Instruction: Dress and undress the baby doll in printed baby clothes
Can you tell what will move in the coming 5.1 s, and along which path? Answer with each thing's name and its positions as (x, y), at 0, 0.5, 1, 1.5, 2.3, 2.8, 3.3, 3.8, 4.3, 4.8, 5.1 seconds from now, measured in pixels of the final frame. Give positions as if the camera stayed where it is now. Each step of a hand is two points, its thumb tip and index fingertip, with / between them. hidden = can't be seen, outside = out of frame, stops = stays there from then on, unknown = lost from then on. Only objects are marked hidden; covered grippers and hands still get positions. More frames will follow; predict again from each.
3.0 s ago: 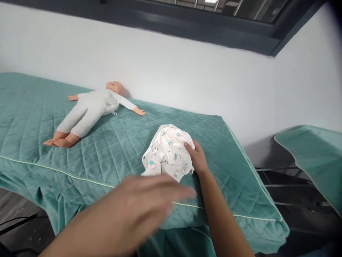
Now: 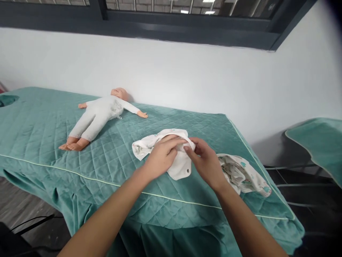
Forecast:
white printed baby jacket: (168, 152) (192, 149) (168, 144) (163, 149) (166, 136) (166, 138) (166, 139) (161, 136) (168, 137) stops
left hand: (174, 148)/(188, 143) (144, 121)/(149, 116) (138, 108)/(135, 112) (155, 135)/(155, 132) (159, 121)/(154, 115) (159, 122)/(154, 117) (158, 123)/(155, 121) (126, 129)/(130, 120) (124, 116)/(123, 116) (131, 127)/(131, 124) (131, 129)/(131, 127)
right hand: (185, 147)/(185, 140) (204, 125)/(210, 125) (212, 120)/(208, 117) (167, 134)/(171, 131) (172, 123)/(178, 114) (172, 125)/(179, 116) (172, 127)/(173, 122) (166, 130)/(164, 124) (149, 120)/(152, 117) (149, 123)/(149, 117) (148, 121)/(150, 112)

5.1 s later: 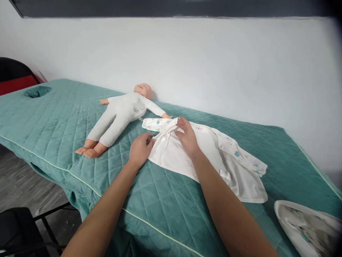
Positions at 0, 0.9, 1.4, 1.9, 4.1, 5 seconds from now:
baby doll with white cloth body: (127, 107) (127, 107) (127, 107) (127, 107) (135, 98) (205, 142)
white printed baby jacket: (198, 155) (195, 157) (199, 159) (200, 158) (182, 147) (182, 147)
left hand: (153, 138)/(153, 135) (146, 139)/(149, 136) (146, 139)/(148, 137) (146, 139)/(148, 137) (116, 90)/(123, 96) (184, 130)/(184, 139)
right hand: (175, 131)/(177, 118) (239, 148)/(237, 148) (233, 152)/(233, 148) (250, 159)/(254, 159) (147, 73)/(155, 77) unknown

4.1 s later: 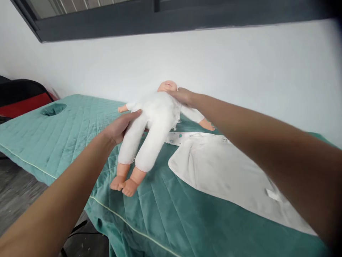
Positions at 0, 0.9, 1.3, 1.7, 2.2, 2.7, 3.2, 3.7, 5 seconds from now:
baby doll with white cloth body: (158, 114) (245, 161) (233, 158) (241, 162) (252, 166) (249, 163) (252, 166) (248, 161) (237, 161)
white printed baby jacket: (224, 171) (224, 171) (203, 169) (207, 169) (212, 171) (214, 173) (213, 171) (214, 172) (237, 165)
left hand: (143, 110)/(147, 114) (219, 148)/(217, 157) (195, 146)/(194, 141) (194, 142)/(191, 142) (187, 138)/(185, 138) (197, 143)/(197, 144) (199, 144)/(196, 143) (201, 143)/(199, 144) (222, 169)/(213, 162)

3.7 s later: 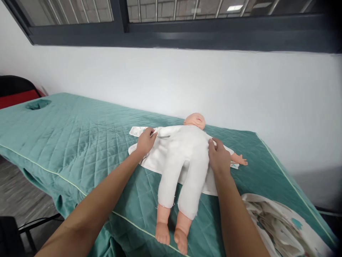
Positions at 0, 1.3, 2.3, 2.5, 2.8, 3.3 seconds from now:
baby doll with white cloth body: (188, 146) (173, 142) (173, 142) (173, 142) (172, 142) (176, 141)
white printed baby jacket: (158, 152) (162, 141) (160, 143) (160, 143) (158, 143) (164, 147)
left hand: (156, 132)/(155, 134) (159, 147)/(156, 143) (138, 133)/(137, 126) (135, 134)/(136, 126) (140, 134)/(144, 129) (173, 133)/(173, 125)
right hand: (211, 138)/(211, 138) (187, 145)/(187, 134) (187, 146)/(188, 135) (186, 146)/(187, 134) (185, 146)/(186, 134) (188, 144)/(187, 135)

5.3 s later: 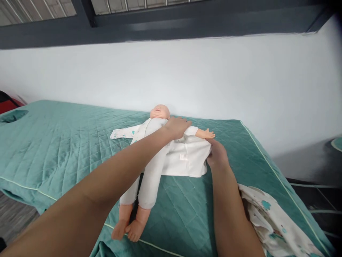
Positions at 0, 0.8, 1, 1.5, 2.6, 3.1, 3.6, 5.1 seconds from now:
baby doll with white cloth body: (154, 136) (151, 136) (152, 136) (155, 144) (156, 143) (156, 143) (156, 143) (166, 140)
white printed baby jacket: hidden (187, 153) (181, 150) (168, 143) (147, 142) (150, 146) (154, 146) (166, 140)
left hand: (181, 131)/(186, 128) (178, 136)/(182, 134) (180, 136)/(183, 134) (170, 122)/(170, 123) (128, 151)/(132, 148) (128, 171)/(131, 160) (127, 171)/(130, 161) unknown

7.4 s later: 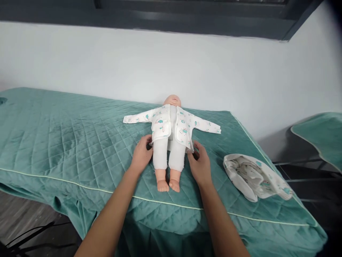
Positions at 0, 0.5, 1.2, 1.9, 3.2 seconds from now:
white printed baby jacket: (173, 125) (175, 126) (176, 123) (177, 129) (167, 141)
white printed baby pants: (255, 177) (255, 177) (255, 177) (255, 177) (275, 204)
left hand: (153, 145)/(154, 137) (150, 146)/(149, 147) (155, 137)/(155, 135) (138, 135)/(138, 139) unknown
right hand: (189, 150)/(192, 140) (197, 150)/(194, 147) (189, 146)/(186, 140) (206, 154)/(204, 154) (322, 198)/(306, 181)

